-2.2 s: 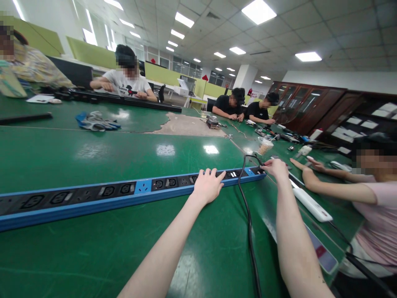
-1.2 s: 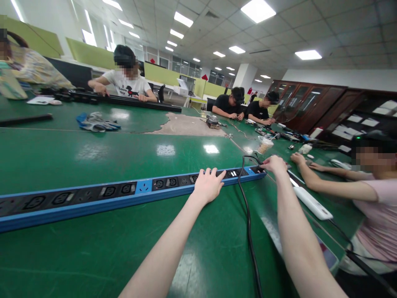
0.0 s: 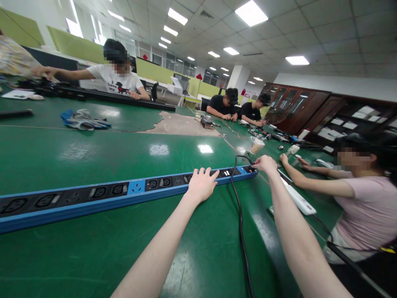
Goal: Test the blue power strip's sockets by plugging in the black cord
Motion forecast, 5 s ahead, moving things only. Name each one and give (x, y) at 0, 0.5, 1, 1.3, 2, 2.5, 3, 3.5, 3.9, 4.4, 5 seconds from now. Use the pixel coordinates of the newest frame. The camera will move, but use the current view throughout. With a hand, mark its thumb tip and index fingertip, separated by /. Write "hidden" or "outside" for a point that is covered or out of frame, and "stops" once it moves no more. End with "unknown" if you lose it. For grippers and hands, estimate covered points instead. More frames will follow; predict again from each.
black power cord with plug: (241, 212) (241, 211) (242, 211) (241, 210) (243, 209) (210, 216) (172, 233) (148, 246) (120, 280) outside (94, 285)
left hand: (219, 181)/(220, 171) (219, 182)/(220, 170) (219, 182)/(220, 171) (219, 181)/(220, 170) (218, 181)/(220, 170) (215, 177)/(218, 169) (195, 183)/(203, 187) (158, 182)/(183, 188) (131, 212)/(154, 208) (101, 244)/(120, 227) outside
right hand: (253, 166)/(256, 163) (252, 165)/(256, 165) (253, 163)/(258, 165) (253, 163)/(258, 165) (254, 159)/(259, 160) (240, 153)/(240, 150) (215, 168)/(212, 161) (181, 181)/(173, 178) (148, 196)/(136, 193) (97, 188)/(116, 179) outside

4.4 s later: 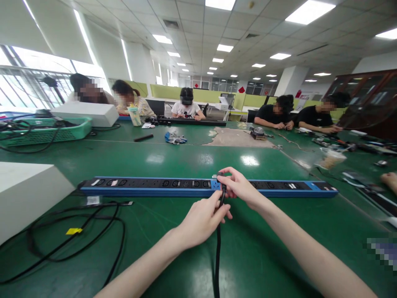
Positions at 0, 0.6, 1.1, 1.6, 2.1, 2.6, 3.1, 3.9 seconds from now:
black power cord with plug: (219, 236) (232, 226) (177, 235) (162, 240) (159, 244) (150, 248) (154, 243) (150, 248)
left hand: (231, 206)/(231, 203) (124, 179)/(130, 175) (119, 182)/(126, 174) (119, 182)/(124, 174) (123, 181)/(123, 174) (123, 181)/(124, 175) (120, 180)/(126, 174) (116, 180)/(122, 176)
right hand: (218, 178)/(219, 175) (184, 147)/(186, 148) (132, 166)/(139, 167) (123, 174)/(132, 173) (120, 176)/(127, 173) (119, 175)/(127, 171) (130, 174)/(137, 173) (120, 175)/(127, 172)

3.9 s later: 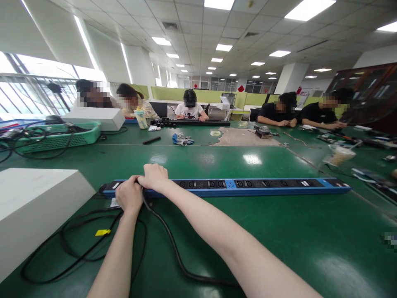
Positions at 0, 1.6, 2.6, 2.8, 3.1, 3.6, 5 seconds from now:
black power cord with plug: (175, 247) (172, 253) (171, 250) (168, 247) (171, 247) (184, 242) (218, 230)
right hand: (141, 178)/(147, 174) (145, 184)/(146, 183) (148, 184)/(147, 181) (149, 185)/(147, 181) (154, 184)/(152, 179) (153, 174)/(154, 168) (168, 181)/(166, 181)

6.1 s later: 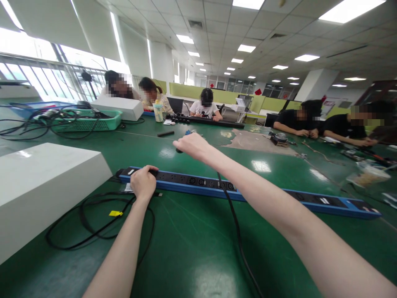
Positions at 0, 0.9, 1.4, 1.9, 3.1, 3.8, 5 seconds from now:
black power cord with plug: (234, 215) (228, 229) (229, 232) (229, 233) stops
right hand: (184, 145)/(182, 146) (174, 171)/(172, 172) (173, 172)/(173, 172) (173, 172)/(173, 172) (175, 174)/(175, 175) (173, 175)/(175, 177) (176, 172)/(176, 173)

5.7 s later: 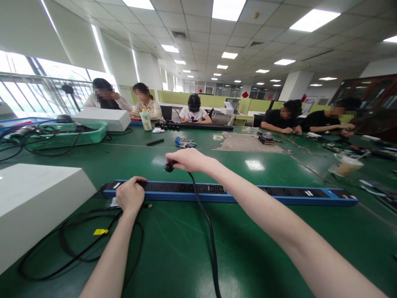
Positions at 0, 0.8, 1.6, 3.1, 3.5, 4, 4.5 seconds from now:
black power cord with plug: (208, 222) (221, 230) (220, 233) (220, 234) (198, 221) (223, 231) (212, 236)
left hand: (137, 185)/(144, 180) (137, 184)/(144, 180) (137, 184)/(145, 180) (138, 184)/(144, 180) (138, 184)/(144, 180) (138, 184)/(144, 180) (185, 179)/(189, 177)
right hand: (175, 167)/(171, 163) (172, 182)/(171, 183) (171, 185)/(171, 186) (174, 178)/(173, 179) (196, 153)/(196, 148) (210, 178)/(212, 179) (206, 180)/(208, 181)

